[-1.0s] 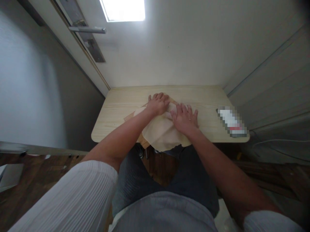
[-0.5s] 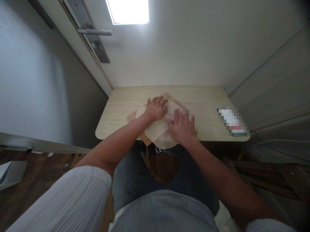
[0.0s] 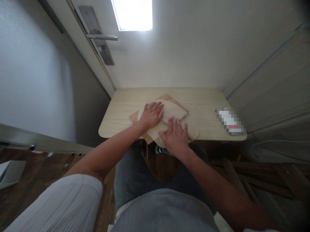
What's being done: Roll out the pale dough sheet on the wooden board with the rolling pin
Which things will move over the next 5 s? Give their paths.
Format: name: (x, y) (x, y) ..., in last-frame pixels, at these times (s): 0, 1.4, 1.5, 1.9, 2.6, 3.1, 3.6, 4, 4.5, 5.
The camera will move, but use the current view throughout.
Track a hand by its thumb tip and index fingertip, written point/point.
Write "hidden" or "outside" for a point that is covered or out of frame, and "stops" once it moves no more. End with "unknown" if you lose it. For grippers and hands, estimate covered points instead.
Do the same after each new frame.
light wooden rolling pin: (164, 122) (165, 114) (166, 115) (165, 111) (162, 118) (159, 121) (161, 117) (164, 113) (166, 113) (164, 115)
left hand: (162, 113)/(164, 106) (159, 97)/(157, 93) (161, 96)/(158, 93) (162, 98)/(161, 94) (161, 105)/(161, 100) (156, 111)/(157, 105) (158, 106)/(159, 100) (161, 95)/(160, 93) (162, 93)/(160, 92) (160, 99)/(160, 96)
right hand: (161, 132)/(170, 119) (172, 119)/(172, 115) (171, 118)/(171, 114) (168, 108)/(171, 102) (163, 115)/(169, 107) (158, 125)/(165, 114) (162, 117)/(165, 109) (166, 105)/(170, 100) (170, 101)/(174, 96) (166, 108)/(171, 101)

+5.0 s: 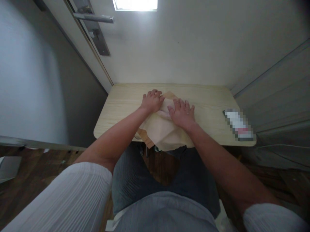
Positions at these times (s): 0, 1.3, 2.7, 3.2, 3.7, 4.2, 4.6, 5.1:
light wooden rolling pin: (166, 115) (152, 128) (160, 115) (158, 111) (155, 107) (159, 113) (161, 119) (170, 113)
left hand: (163, 97)/(162, 94) (148, 119)/(151, 110) (150, 111)/(150, 105) (148, 102)/(148, 99) (144, 93)/(144, 93) (152, 104)/(151, 102) (156, 125)/(154, 116) (165, 115)/(163, 108)
right hand: (170, 107)/(175, 100) (144, 146)/(157, 127) (164, 113)/(164, 106) (159, 100)/(161, 95) (152, 91)/(159, 87) (161, 101)/(165, 96) (170, 115)/(174, 108) (179, 105)/(182, 101)

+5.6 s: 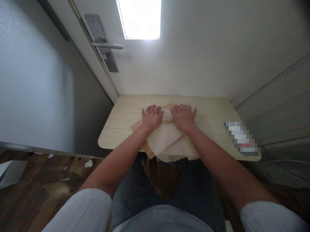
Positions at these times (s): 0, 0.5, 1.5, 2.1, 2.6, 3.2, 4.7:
light wooden rolling pin: (168, 119) (166, 115) (166, 113) (171, 123) (175, 133) (171, 122) (170, 119)
left hand: (162, 112)/(161, 108) (159, 105)/(159, 106) (160, 101)/(158, 102) (166, 120)/(165, 114) (172, 141)/(169, 127) (171, 126)/(166, 115) (163, 119)/(163, 114)
right hand: (173, 110)/(176, 107) (168, 102)/(173, 101) (169, 99)/(174, 100) (177, 117)/(181, 112) (180, 136)/(187, 124) (171, 119)/(179, 111) (177, 123)/(177, 119)

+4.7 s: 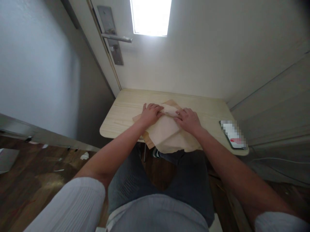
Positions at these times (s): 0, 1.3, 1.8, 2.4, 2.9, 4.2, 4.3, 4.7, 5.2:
light wooden rolling pin: (170, 113) (180, 123) (177, 126) (173, 127) (172, 124) (166, 114) (166, 114) (174, 125) (174, 121)
left hand: (164, 113)/(164, 109) (181, 108)/(183, 104) (176, 112)/(179, 108) (171, 116)/(176, 109) (171, 114)/(175, 108) (145, 135)/(140, 121) (145, 135)/(140, 121) (143, 126)/(140, 118) (146, 112)/(147, 107)
right hand: (176, 117)/(177, 114) (188, 128)/(187, 129) (181, 134)/(184, 127) (176, 143)/(177, 130) (170, 129)/(174, 120) (164, 107)/(167, 103) (164, 107)/(167, 102) (157, 114)/(164, 107) (161, 108)/(166, 105)

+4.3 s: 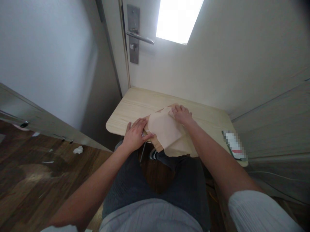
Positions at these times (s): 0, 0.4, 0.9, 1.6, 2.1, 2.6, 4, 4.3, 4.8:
light wooden rolling pin: (173, 117) (181, 129) (180, 125) (181, 128) (172, 127) (183, 123) (179, 127) (178, 129) (174, 132)
left hand: (152, 134)/(148, 121) (151, 126)/(149, 118) (154, 112)/(155, 108) (155, 112)/(155, 110) (169, 114)/(169, 108) (180, 106)/(177, 102) (178, 112)/(179, 108) (175, 114)/(177, 110) (169, 121)/(170, 113)
right hand: (172, 110)/(175, 106) (165, 116)/(172, 110) (170, 111)/(173, 109) (165, 115)/(172, 109) (176, 130)/(181, 120) (189, 131)/(191, 129) (188, 133)/(190, 135) (186, 135)/(188, 136) (181, 143)/(184, 141)

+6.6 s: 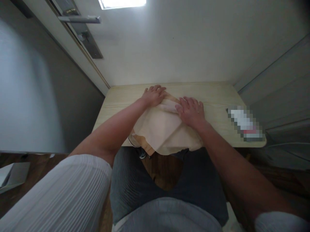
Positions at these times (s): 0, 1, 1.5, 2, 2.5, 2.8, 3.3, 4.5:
light wooden rolling pin: (170, 109) (164, 121) (163, 124) (165, 111) (163, 111) (164, 113) (163, 117) (158, 137)
left hand: (165, 94)/(165, 89) (155, 112)/(156, 103) (151, 119)/(151, 109) (159, 97)/(159, 92) (158, 97)/(157, 91) (157, 100)/(158, 96) (157, 106)/(156, 98) (153, 143)/(146, 125)
right hand: (177, 106)/(179, 99) (168, 135)/(174, 120) (168, 131)/(169, 123) (169, 111)/(170, 110) (171, 105)/(173, 98) (171, 109)/(173, 102) (171, 114)/(173, 107) (168, 151)/(169, 136)

